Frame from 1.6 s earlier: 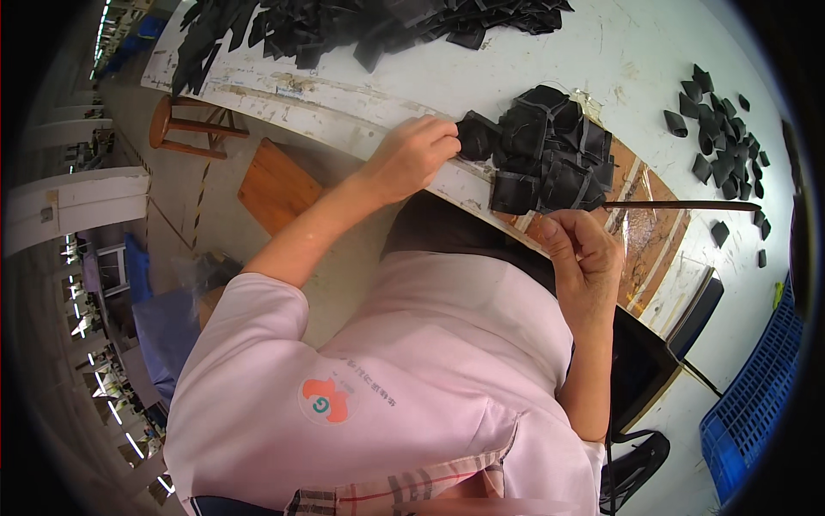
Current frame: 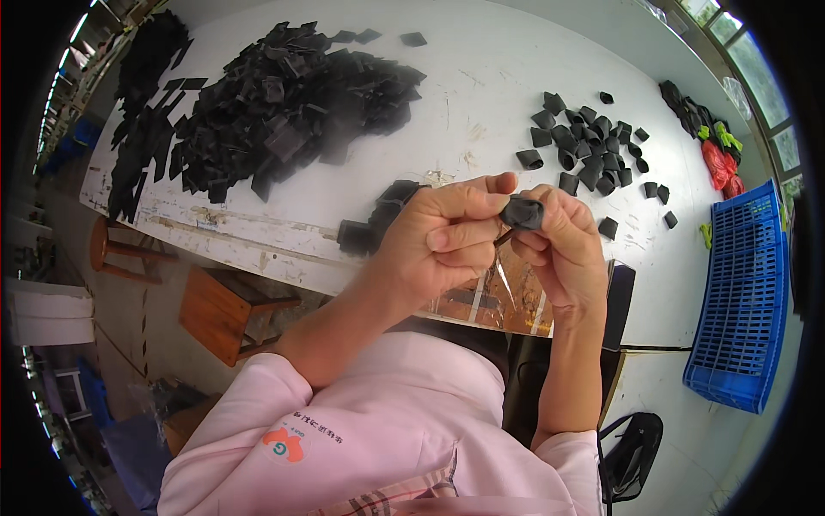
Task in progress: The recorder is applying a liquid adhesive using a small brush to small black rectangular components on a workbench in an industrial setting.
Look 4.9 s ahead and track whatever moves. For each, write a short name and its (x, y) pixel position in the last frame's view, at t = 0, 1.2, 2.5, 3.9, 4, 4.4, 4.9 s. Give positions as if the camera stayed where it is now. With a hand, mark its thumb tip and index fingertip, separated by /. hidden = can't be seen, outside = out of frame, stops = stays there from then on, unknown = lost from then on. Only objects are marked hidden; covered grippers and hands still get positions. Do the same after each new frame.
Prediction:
small black fabric sleeve: (522, 213) (531, 227) (513, 213) hidden hidden hidden hidden
small black fabric sleeve: hidden hidden hidden (470, 281) (478, 288) (481, 302) hidden
left hand: (492, 196)/(506, 182) (537, 218)/(548, 181) (529, 219)/(535, 203) (440, 275)/(444, 272) (452, 267)/(460, 271) (472, 287)/(472, 287) (440, 268)/(437, 267)
right hand: (553, 184)/(540, 217) (539, 235)/(560, 206) (533, 225)/(538, 221) (479, 275)/(480, 255) (486, 283)/(487, 253) (483, 297)/(487, 257) (449, 254)/(456, 250)

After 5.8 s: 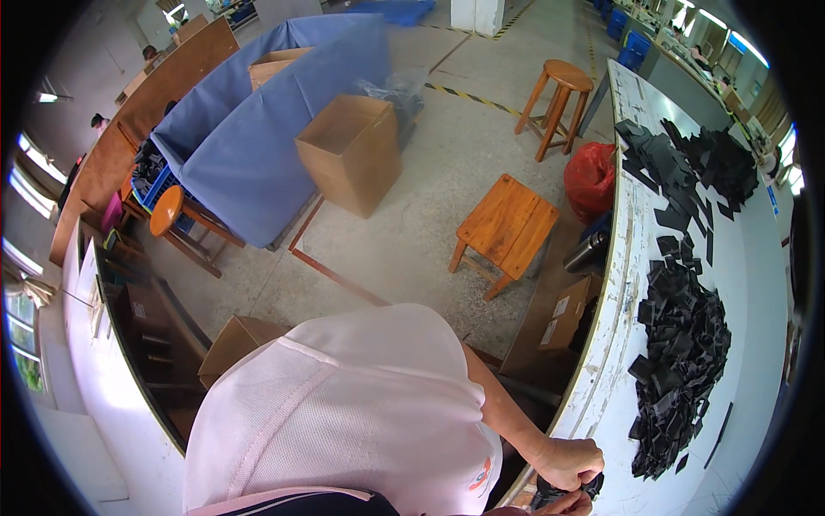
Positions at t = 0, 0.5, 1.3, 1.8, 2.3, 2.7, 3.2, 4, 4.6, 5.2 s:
left hand: (572, 485)/(574, 482) (572, 491)/(572, 488) (594, 452)/(602, 449) (608, 467)/(608, 468) (604, 462)/(605, 456) (611, 456)/(611, 451) (606, 442)/(607, 440) (600, 438)/(603, 437) (606, 421)/(609, 424) (605, 413)/(603, 418)
right hand: (583, 489)/(575, 493) (579, 494)/(581, 492) (607, 460)/(601, 457) (604, 472)/(593, 468) unknown

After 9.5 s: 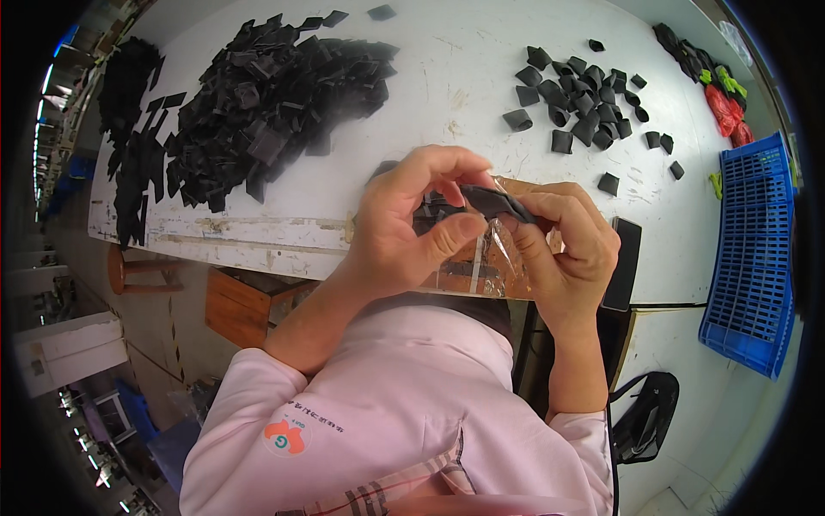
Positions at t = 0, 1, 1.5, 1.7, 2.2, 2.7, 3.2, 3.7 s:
small black fabric sleeve: (495, 204) (465, 208) (477, 200) (651, 101) hidden hidden hidden hidden
small black fabric sleeve: hidden hidden hidden hidden hidden (471, 265) (484, 258) (476, 243)
left hand: (476, 207)/(479, 182) (476, 205)/(475, 194) (486, 199)/(489, 186) (439, 165)/(442, 150) (426, 166)/(422, 163) (455, 251)/(456, 241) (472, 251)/(472, 246) (461, 229)/(458, 222)
right hand: (511, 220)/(521, 204) (488, 219)/(489, 205) (499, 211)/(508, 208) (617, 139)/(589, 146) (490, 250)/(484, 258) (478, 241)/(467, 242) (496, 238)/(490, 238) (487, 240)/(490, 238)

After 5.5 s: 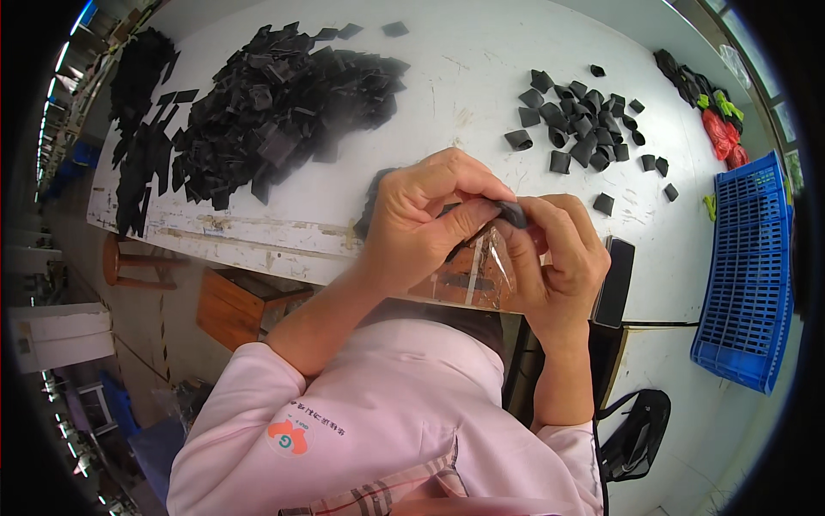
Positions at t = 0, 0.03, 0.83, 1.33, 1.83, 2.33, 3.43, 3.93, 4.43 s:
small black fabric sleeve: (503, 213) (505, 214) (484, 203) (494, 212) (600, 153) hidden hidden hidden hidden
small black fabric sleeve: hidden hidden hidden hidden hidden (456, 195) (414, 210) (418, 245) (451, 256)
left hand: (493, 216)/(510, 200) (492, 217)/(509, 201) (452, 179)/(463, 177) (503, 213)/(515, 204) (466, 191)/(464, 180) (450, 196)/(444, 188) (398, 210)/(398, 211) (412, 235)/(410, 238) (442, 254)/(446, 237)
right hand: (498, 235)/(521, 207) (500, 231)/(517, 210) (504, 222)/(513, 216) (507, 226)/(514, 221) (569, 186)/(558, 185) (501, 256)/(496, 260) (418, 240)/(434, 239) (423, 240)/(427, 232) (470, 252)/(464, 260)

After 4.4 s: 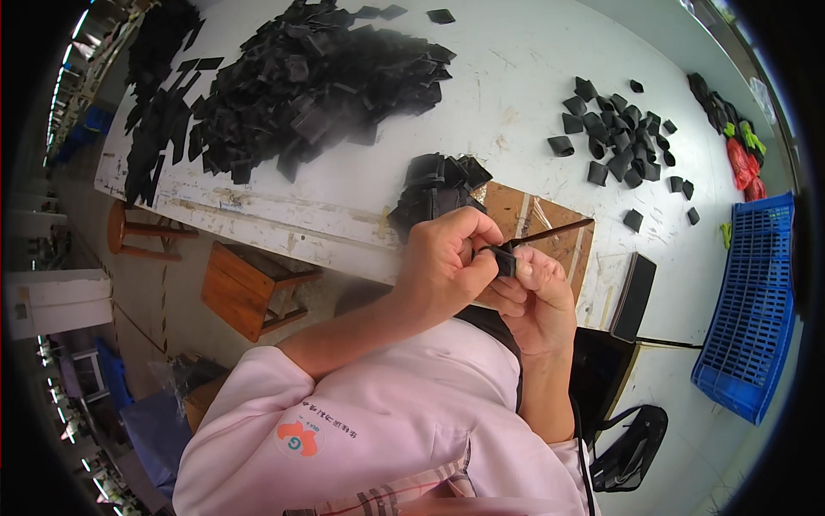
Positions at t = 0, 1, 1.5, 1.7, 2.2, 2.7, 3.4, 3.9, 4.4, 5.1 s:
small black fabric sleeve: (501, 261) (569, 237) (551, 222) (541, 218) (690, 138) hidden hidden hidden hidden hidden
small black fabric sleeve: hidden hidden hidden hidden hidden (489, 167) (541, 281) (533, 268) (528, 263) (556, 219)
left hand: (491, 257)/(497, 240) (571, 229)/(580, 214) (520, 201)/(533, 194) (511, 201)/(524, 194) (507, 179)/(499, 168) (483, 167)/(477, 167) (526, 259)/(527, 262) (527, 269)/(524, 264) (522, 262)/(523, 253) (528, 198)/(549, 191)
right hand: (522, 258)/(514, 265) (545, 250)/(581, 218) (560, 242)/(571, 236) (556, 243)/(570, 235) (645, 186)/(626, 178) (531, 274)/(534, 269) (559, 258)/(549, 260) (536, 268)/(545, 258) (544, 260)/(537, 263) (584, 197)/(574, 229)

